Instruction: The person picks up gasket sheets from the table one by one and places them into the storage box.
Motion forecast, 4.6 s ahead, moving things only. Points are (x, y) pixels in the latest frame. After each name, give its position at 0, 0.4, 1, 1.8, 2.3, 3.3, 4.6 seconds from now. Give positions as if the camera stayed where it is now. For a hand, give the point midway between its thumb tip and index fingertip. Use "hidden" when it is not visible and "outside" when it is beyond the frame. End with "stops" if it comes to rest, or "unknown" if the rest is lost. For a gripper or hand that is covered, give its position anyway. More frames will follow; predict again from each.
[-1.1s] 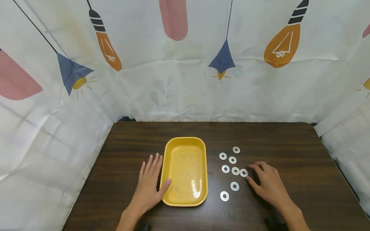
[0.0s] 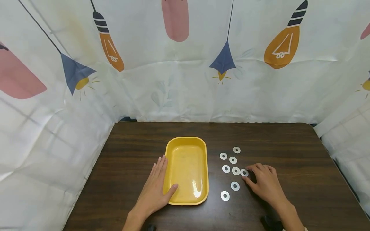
silver metal washer: (244, 173) (244, 173) (244, 173) (244, 174) (246, 175) (243, 174) (231, 169)
right hand: (241, 175) (240, 175) (241, 176) (241, 177) (242, 177) (239, 176) (227, 170)

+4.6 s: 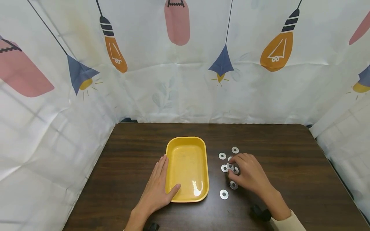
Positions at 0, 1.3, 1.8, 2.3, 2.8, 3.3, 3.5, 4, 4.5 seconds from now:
silver metal washer: (230, 167) (209, 155) (204, 153) (200, 151) (198, 149) (197, 147) (197, 147) (194, 155) (194, 155)
yellow plastic tray: (187, 169) (187, 169) (188, 168) (189, 167) (190, 166) (192, 164) stops
left hand: (168, 173) (168, 173) (168, 172) (170, 171) (172, 170) (173, 168) stops
right hand: (226, 168) (203, 158) (199, 155) (195, 154) (191, 151) (191, 149) (191, 149) (188, 148) (196, 150)

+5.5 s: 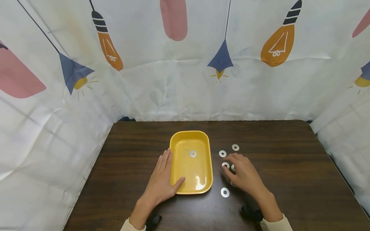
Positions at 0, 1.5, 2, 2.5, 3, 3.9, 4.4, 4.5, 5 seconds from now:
right hand: (218, 166) (230, 186) (231, 184) (232, 184) (232, 185) (230, 186) (229, 184) (228, 184) (226, 179)

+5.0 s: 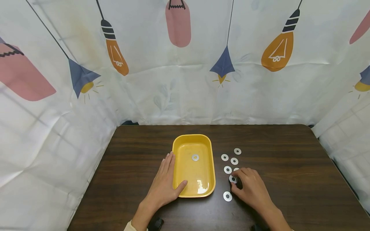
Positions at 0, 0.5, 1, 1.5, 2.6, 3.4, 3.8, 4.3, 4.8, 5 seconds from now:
silver metal washer: (233, 179) (231, 176) (228, 172) (225, 167) (215, 156) (210, 150) (209, 149) (208, 147) (203, 144) (201, 144)
right hand: (228, 182) (226, 179) (224, 174) (221, 169) (210, 159) (205, 153) (204, 151) (202, 149) (197, 146) (196, 147)

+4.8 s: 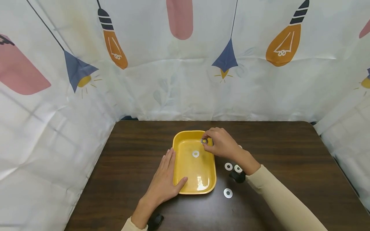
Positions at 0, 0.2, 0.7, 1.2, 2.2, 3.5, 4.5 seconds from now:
right hand: (198, 143) (197, 144) (194, 143) (191, 143) (190, 143) (205, 152) (219, 178)

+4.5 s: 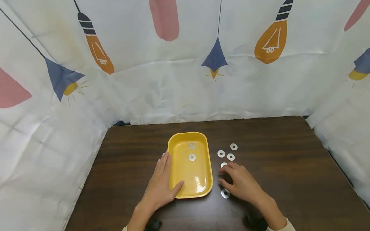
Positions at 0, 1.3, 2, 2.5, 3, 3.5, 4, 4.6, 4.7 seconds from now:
right hand: (215, 180) (220, 194) (220, 198) (220, 198) (221, 198) (222, 200) (222, 198) (222, 194) (222, 194)

